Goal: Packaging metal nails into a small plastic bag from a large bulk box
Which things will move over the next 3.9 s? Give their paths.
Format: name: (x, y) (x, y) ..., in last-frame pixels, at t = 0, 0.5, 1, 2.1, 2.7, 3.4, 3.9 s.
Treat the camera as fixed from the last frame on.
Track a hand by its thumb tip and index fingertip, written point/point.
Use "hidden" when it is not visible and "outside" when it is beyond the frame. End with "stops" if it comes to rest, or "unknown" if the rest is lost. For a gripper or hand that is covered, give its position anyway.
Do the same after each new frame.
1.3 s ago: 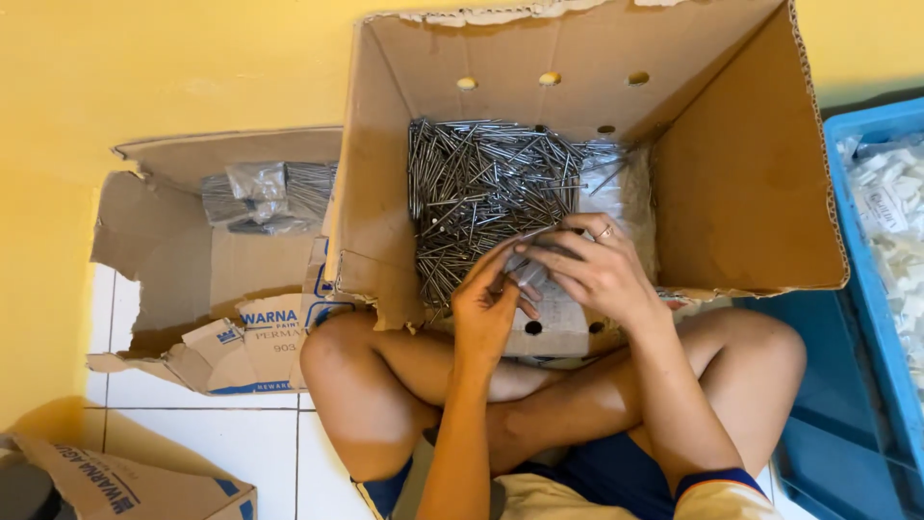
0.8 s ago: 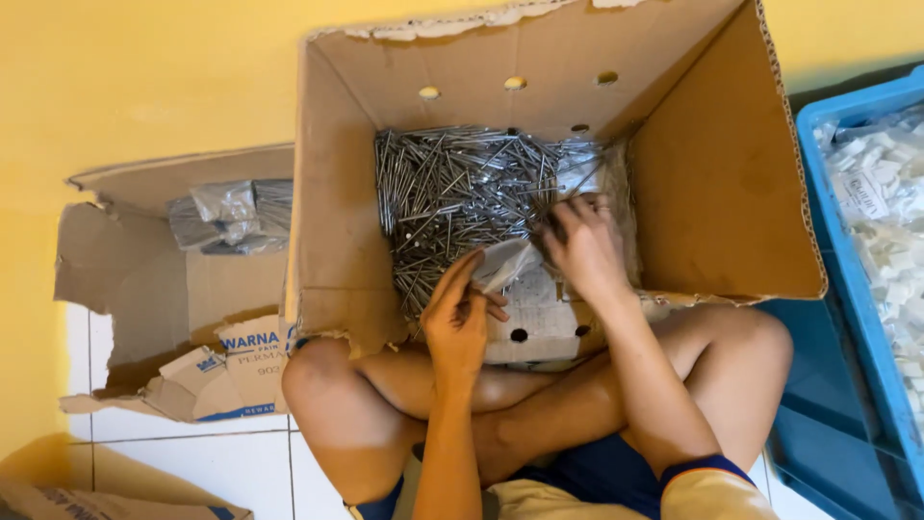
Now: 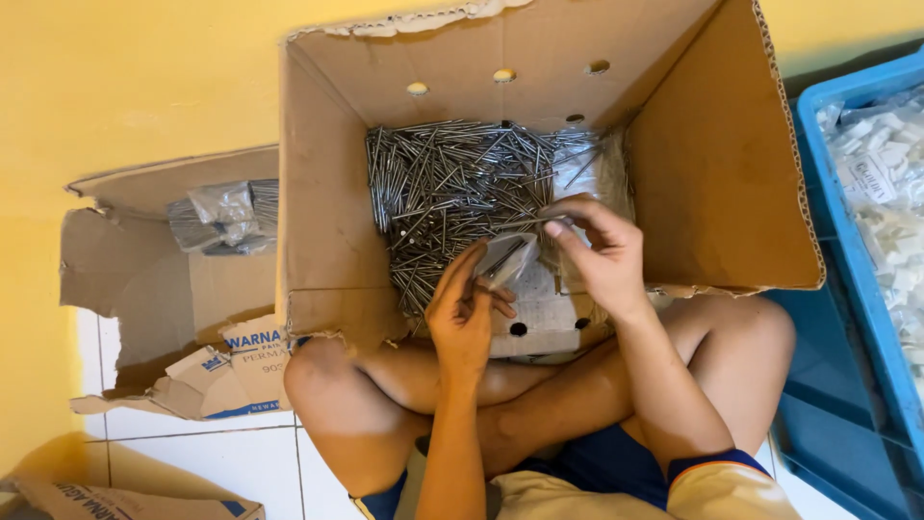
pinch of metal nails: (540, 221) (511, 246) hidden hidden hidden hidden hidden
pinch of metal nails: hidden hidden hidden hidden hidden (540, 200) (530, 228)
right hand: (548, 228)/(549, 212) (528, 243)/(518, 233) (545, 233)/(549, 211) (537, 238)/(543, 211) (538, 230)/(540, 207) (551, 215)/(551, 203) (539, 236)/(542, 218)

